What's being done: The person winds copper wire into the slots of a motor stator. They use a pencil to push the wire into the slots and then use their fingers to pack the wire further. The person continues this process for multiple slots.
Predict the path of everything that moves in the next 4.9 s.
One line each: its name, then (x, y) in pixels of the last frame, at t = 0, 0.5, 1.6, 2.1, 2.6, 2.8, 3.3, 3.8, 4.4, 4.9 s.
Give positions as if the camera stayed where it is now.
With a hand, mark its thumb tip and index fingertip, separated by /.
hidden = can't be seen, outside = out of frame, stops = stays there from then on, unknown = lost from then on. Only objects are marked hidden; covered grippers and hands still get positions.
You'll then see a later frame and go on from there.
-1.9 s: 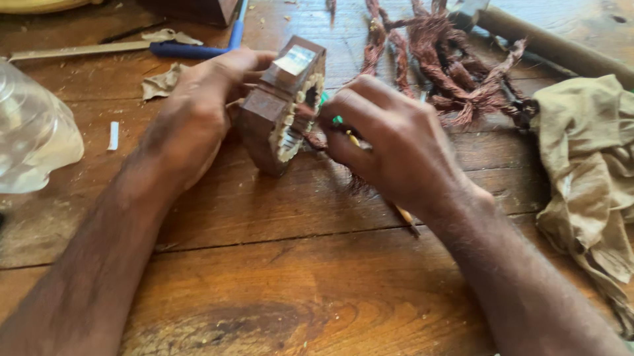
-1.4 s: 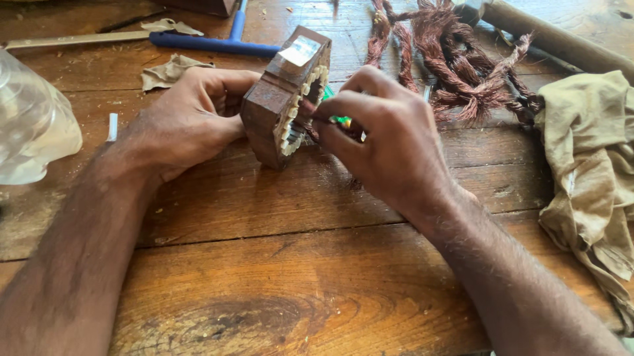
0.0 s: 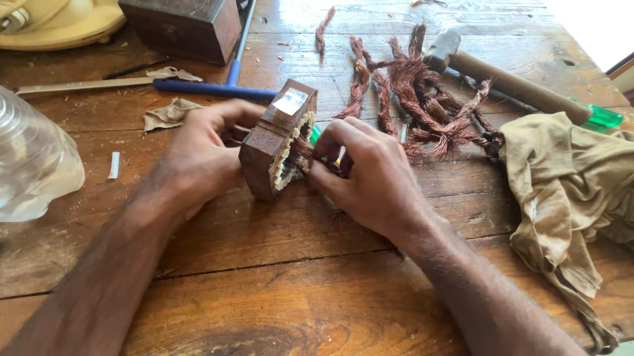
rusty metal motor stator: (278, 138) (283, 136) (271, 128) (272, 138) (275, 138) (276, 137) (261, 138) (268, 131) (269, 128) (261, 122)
dark copper wire bundle: (306, 152) (390, 103) (383, 123) (329, 160) (363, 110) (362, 111) (382, 94) (407, 90) (380, 69) (287, 44)
twisted copper wire bundle with frayed end: (303, 168) (326, 184) (278, 202) (293, 210) (300, 209) (299, 208) (317, 159) (321, 170) (302, 128) (277, 99)
left hand: (266, 151)/(278, 124) (273, 206)/(234, 188) (259, 142)/(230, 118) (270, 143)/(245, 125) (251, 215)/(233, 173) (257, 202)/(247, 172) (256, 166)/(242, 150) (283, 156)/(252, 96) (271, 153)/(272, 86) (280, 151)/(214, 36)
right hand: (316, 165)/(324, 159) (388, 118)/(397, 116) (379, 124)/(388, 119) (329, 170)/(327, 162) (369, 129)/(374, 126) (366, 127)/(371, 124) (385, 112)/(388, 109) (376, 109)/(387, 96) (336, 135)/(308, 85) (245, 62)/(239, 39)

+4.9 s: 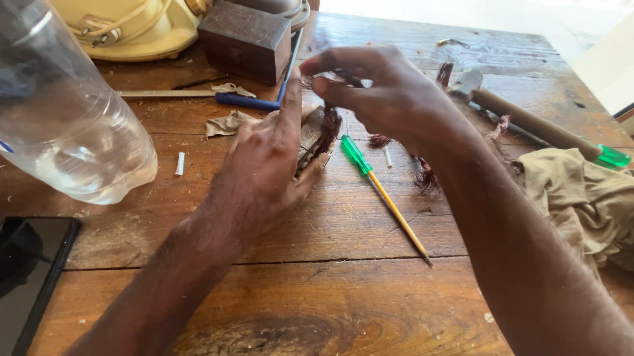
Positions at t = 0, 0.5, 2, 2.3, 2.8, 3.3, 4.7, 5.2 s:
rusty metal motor stator: (311, 138) (301, 156) stops
dark copper wire bundle: (347, 77) (457, 96) (314, 172) (317, 173) (315, 177) (313, 178) (311, 170) (312, 168)
twisted copper wire bundle with frayed end: (331, 121) (347, 127) (343, 133) stops
left hand: (325, 165)/(288, 66) (267, 98)/(274, 126) (290, 181)/(302, 165) (291, 171)/(300, 161) (300, 174)/(304, 163) (294, 182)/(302, 162) (283, 176)/(292, 157) (296, 176)/(302, 167)
right hand: (314, 89)/(305, 70) (432, 112)/(440, 106) (323, 182)/(323, 176) (326, 183)/(328, 178) (323, 195)/(320, 186) (322, 192)/(321, 187) (319, 187)/(318, 180) (312, 181)/(317, 169)

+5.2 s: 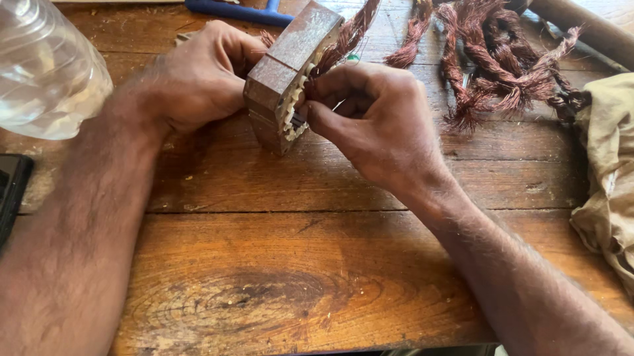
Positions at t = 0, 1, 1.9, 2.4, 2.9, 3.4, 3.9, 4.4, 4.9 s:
dark copper wire bundle: (309, 93) (316, 94) (310, 108) (310, 103) (317, 90) (318, 87) (325, 87) (323, 106) (333, 100)
left hand: (288, 103)/(297, 92) (236, 73)/(249, 57) (273, 106)/(288, 80) (272, 103)/(289, 79) (291, 102)/(300, 87) (292, 101)/(302, 84) (292, 104)/(299, 96) (291, 110)/(295, 104) (289, 115)/(302, 105)
right hand: (309, 110)/(316, 95) (333, 113)/(338, 107) (328, 128)/(326, 117) (322, 122)/(322, 118) (325, 108)/(329, 109) (321, 97)/(316, 95) (323, 99)/(313, 98) (325, 127)/(327, 97) (319, 111)/(329, 107)

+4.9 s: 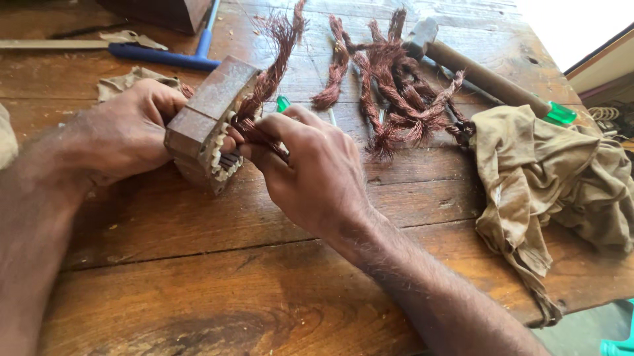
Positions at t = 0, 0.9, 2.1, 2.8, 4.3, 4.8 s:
dark copper wire bundle: (262, 138) (240, 138) (241, 150) (237, 148) (239, 145) (232, 145)
left hand: (220, 155)/(234, 144) (201, 149)/(215, 133) (154, 142)/(181, 120) (196, 152)/(214, 127) (208, 148)/(225, 117) (200, 150)/(211, 125)
right hand: (248, 150)/(259, 145) (254, 161)/(250, 156) (256, 174)/(254, 167) (253, 167)/(251, 162) (254, 159)/(252, 156) (244, 160)/(246, 154)

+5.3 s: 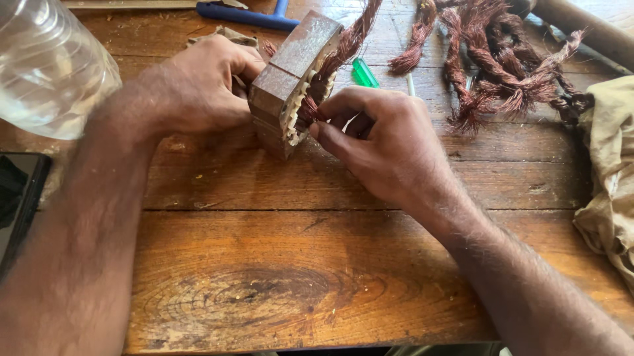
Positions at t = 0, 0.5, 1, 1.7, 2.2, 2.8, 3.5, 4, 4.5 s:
rusty metal motor stator: (295, 83) (296, 84) (296, 83) (290, 83) (318, 81) (324, 80) stops
dark copper wire bundle: (311, 109) (309, 113) (312, 110) (319, 106) (343, 106) (336, 106) (333, 104) (338, 100) (337, 105)
twisted copper wire bundle with frayed end: (351, 42) (352, 43) (350, 43) (349, 43) (369, 49) (377, 45) (380, 41) stops
left hand: (277, 123)/(276, 106) (290, 118)/(300, 76) (298, 118)/(287, 86) (304, 110)/(298, 89) (324, 113)/(331, 82) (330, 112)/(336, 88) (326, 101)/(340, 84) (318, 101)/(326, 86) (316, 105)/(328, 87)
right hand: (322, 130)/(324, 124) (318, 132)/(320, 111) (318, 129)/(317, 103) (328, 124)/(323, 102) (340, 123)/(341, 99) (342, 117)/(343, 99) (346, 113)/(346, 102) (345, 101)/(345, 101) (341, 126)/(337, 93)

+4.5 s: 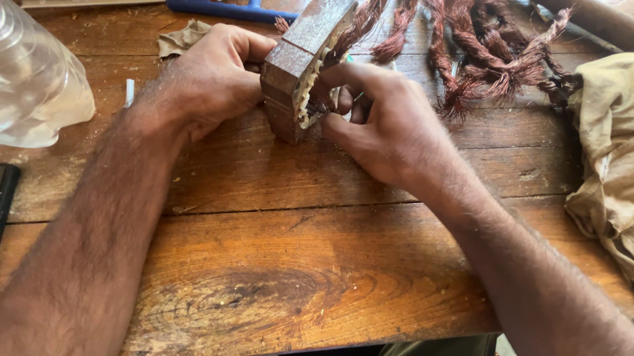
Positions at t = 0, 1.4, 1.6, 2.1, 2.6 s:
dark copper wire bundle: (319, 97) (321, 92) (326, 95) (326, 86) (328, 88)
right hand: (325, 119)/(319, 84) (316, 111)/(316, 96) (326, 118)/(326, 93) (335, 107)/(339, 78) (334, 112)/(334, 90)

